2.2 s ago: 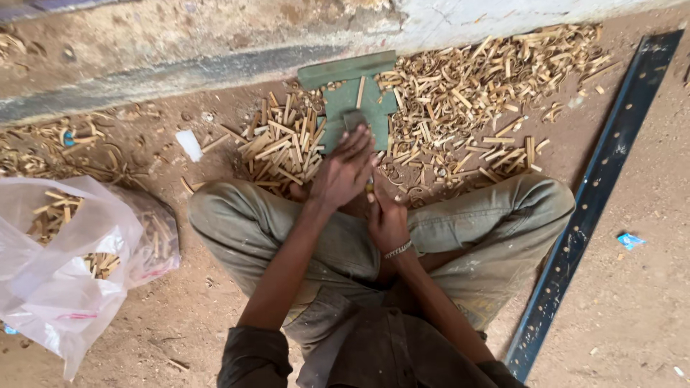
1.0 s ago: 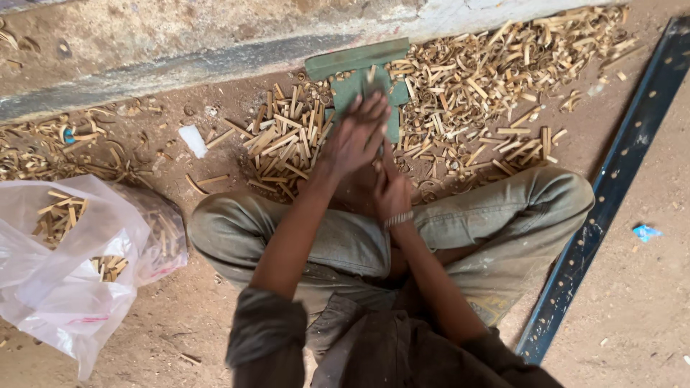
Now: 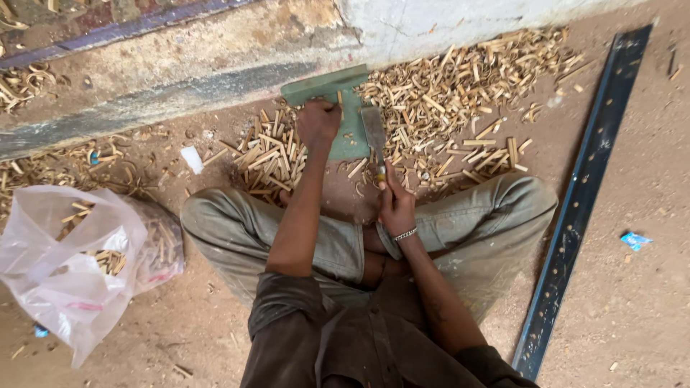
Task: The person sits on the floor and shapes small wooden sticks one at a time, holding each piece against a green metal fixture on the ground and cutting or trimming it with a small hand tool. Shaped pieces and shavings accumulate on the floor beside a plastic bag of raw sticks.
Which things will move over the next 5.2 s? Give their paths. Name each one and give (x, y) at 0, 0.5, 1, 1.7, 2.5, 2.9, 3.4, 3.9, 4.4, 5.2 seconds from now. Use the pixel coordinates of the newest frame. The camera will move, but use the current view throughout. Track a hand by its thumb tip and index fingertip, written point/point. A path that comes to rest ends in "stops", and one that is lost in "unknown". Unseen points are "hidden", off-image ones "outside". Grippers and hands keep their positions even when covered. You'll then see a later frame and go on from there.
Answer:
chisel with yellow-orange handle: (379, 160) (361, 162) (368, 164) (369, 154) (377, 159) (367, 142) (374, 161) (364, 161) (354, 163) (352, 166)
small flat wooden stick: (341, 105) (342, 100) (342, 100) (342, 100) (342, 100) (342, 100) (346, 97) (344, 171) hidden hidden
left hand: (338, 106)/(334, 108) (358, 154)/(356, 137) (367, 156)/(367, 141) (368, 158)/(367, 137) (377, 154)/(375, 141) (360, 131)/(364, 121) (350, 103)/(348, 96) (339, 171)/(338, 153) (317, 172)/(320, 157) (414, 175)/(418, 171)
right hand: (383, 185)/(387, 160) (369, 185)/(369, 161) (374, 187)/(372, 160) (374, 174)/(379, 151) (386, 180)/(385, 155) (367, 161)/(370, 138) (379, 184)/(384, 161) (368, 181)/(373, 156) (357, 192)/(362, 165) (347, 192)/(356, 165)

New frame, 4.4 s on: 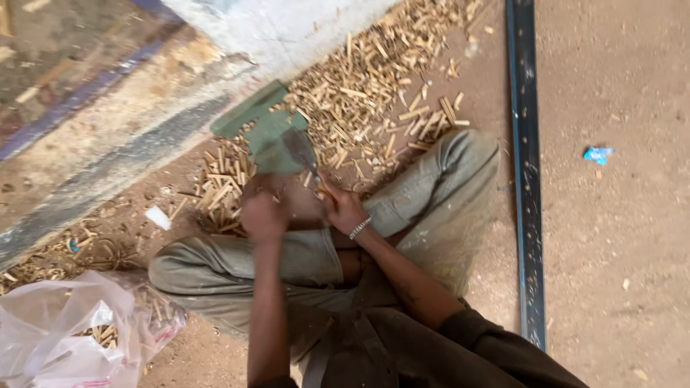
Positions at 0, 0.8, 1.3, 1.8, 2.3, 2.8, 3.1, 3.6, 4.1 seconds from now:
chisel with yellow-orange handle: (313, 171) (309, 175) (315, 176) (408, 138) (565, 214) (518, 187) (521, 190) (505, 187) (503, 182)
left hand: (279, 191)/(277, 177) (376, 163)/(378, 158) (394, 165)/(395, 161) (319, 151)/(319, 144) (502, 167)/(516, 150) (427, 203)/(420, 191) (384, 178)/(379, 173) (351, 166)/(355, 161) (418, 178)/(427, 173)
right hand: (325, 197)/(321, 170) (314, 200)/(312, 173) (318, 200)/(315, 172) (403, 188)/(422, 157) (521, 255)/(531, 223) (491, 222)/(497, 198) (499, 224)/(498, 202) (488, 224)/(486, 201) (486, 216)/(484, 194)

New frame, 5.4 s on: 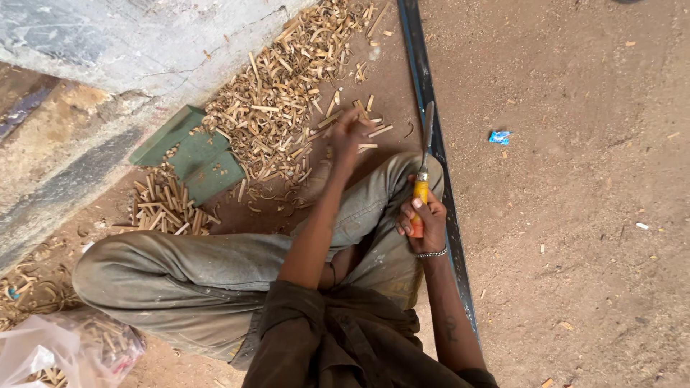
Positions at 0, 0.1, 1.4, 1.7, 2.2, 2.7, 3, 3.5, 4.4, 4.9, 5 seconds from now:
chisel with yellow-orange handle: (424, 164) (423, 163) (417, 156) (413, 149) (405, 131) (406, 128) (406, 128) (401, 130) (404, 129) (400, 133) (399, 134)
small flat wooden stick: hidden hidden (324, 93) (287, 123) (229, 172) (225, 172) (220, 143) (220, 140) stops
left hand: (364, 114)/(363, 103) (342, 103)/(342, 97) (329, 120)/(317, 84) (294, 132)/(288, 110) (240, 167)/(229, 158) (229, 162)/(225, 155) (213, 133)/(210, 130) (241, 118)/(242, 110) (221, 148)/(218, 143) (223, 140)/(219, 141) (222, 138)/(218, 141)
right hand: (417, 199)/(410, 179) (417, 199)/(410, 179) (412, 193)/(404, 173) (407, 185)/(401, 163) (403, 163)/(396, 148) (404, 160)/(398, 146) (403, 163)/(398, 146) (399, 168)/(392, 150) (401, 164)/(395, 146) (398, 168)/(392, 150) (397, 168)/(390, 151)

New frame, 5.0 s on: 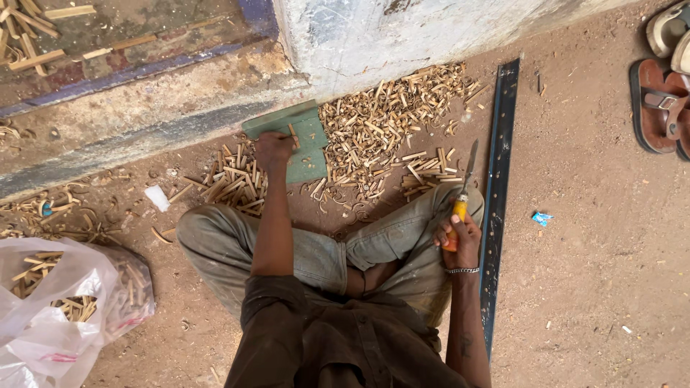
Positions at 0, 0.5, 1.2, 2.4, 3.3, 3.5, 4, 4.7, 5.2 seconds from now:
chisel with yellow-orange handle: (464, 189) (357, 184) (352, 183) (322, 192) (318, 183) (313, 169) (331, 179) (325, 187) (326, 184)
small flat wooden stick: (294, 136) (295, 135) (293, 132) (285, 131) (285, 131) (285, 131) (288, 137) (279, 167) (288, 141)
left hand: (295, 138)/(290, 139) (282, 152)/(283, 148) (304, 135)/(298, 133) (322, 184)/(318, 172) (319, 172)/(314, 158) (316, 159)/(310, 141) (299, 137)/(291, 132) (275, 169)/(273, 158) (282, 143)/(287, 133)
right hand: (454, 216)/(449, 200) (365, 212)/(364, 190) (355, 206)/(362, 184) (328, 212)/(329, 188) (325, 204)/(324, 180) (314, 183)/(311, 162) (338, 200)/(341, 178) (331, 207)/(333, 186) (332, 206)/(336, 184)

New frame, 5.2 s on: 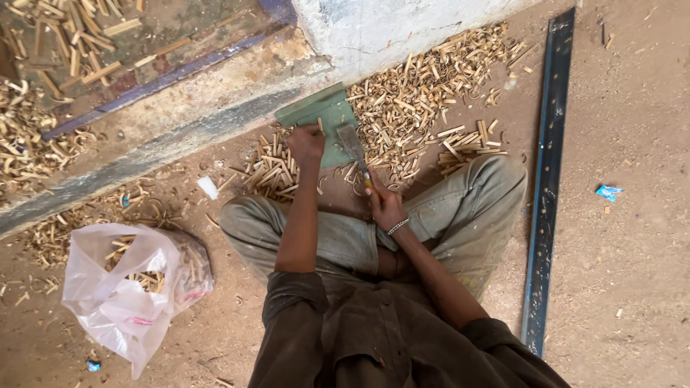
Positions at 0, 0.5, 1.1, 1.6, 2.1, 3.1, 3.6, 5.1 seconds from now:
chisel with yellow-orange handle: (362, 167) (365, 170) (351, 173) (355, 174) (351, 162) (355, 168) (354, 168) (353, 178)
left hand: (318, 129)/(321, 119) (321, 125)/(321, 123) (327, 142)/(330, 134) (354, 171)/(352, 154) (352, 154)/(349, 136) (293, 177)/(270, 165) (444, 155)/(456, 150) (355, 162)/(345, 153)
right hand: (369, 188)/(372, 166) (371, 192)/(375, 170) (359, 193)/(358, 170) (359, 194)/(359, 172) (352, 178)/(352, 157) (358, 187)/(361, 166) (352, 186)/(358, 156) (362, 195)/(359, 177)

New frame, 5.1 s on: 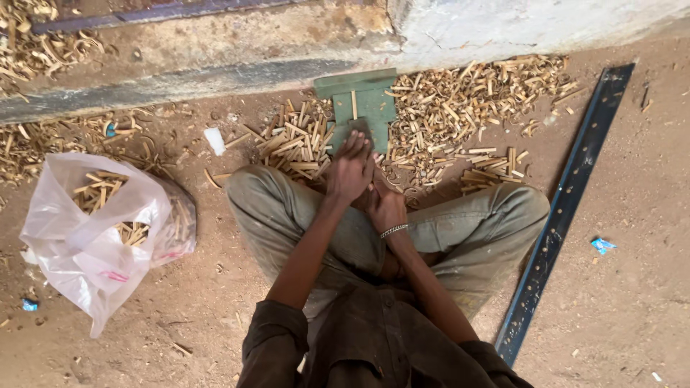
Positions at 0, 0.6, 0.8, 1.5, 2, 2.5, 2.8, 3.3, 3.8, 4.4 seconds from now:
chisel with yellow-orange handle: (368, 168) (367, 159) (366, 148) (392, 149) (386, 161) (369, 164) (375, 168) (376, 165) (370, 140) (385, 160)
left hand: (373, 152)/(365, 140) (372, 143)/(370, 127) (372, 135)/(368, 117) (344, 99)/(344, 91) (347, 103)/(345, 99) (374, 161)/(368, 142) (380, 168)/(373, 148) (380, 162)/(372, 142) (379, 132)/(371, 112) (358, 96)/(352, 91)
right hand: (372, 188)/(374, 169) (369, 176)/(372, 157) (368, 165)/(370, 141) (392, 163)/(397, 141) (386, 181)/(394, 161) (373, 183)/(374, 169) (380, 188)/(383, 172) (378, 185)/(380, 169) (367, 154)/(367, 149) (386, 180)/(392, 161)

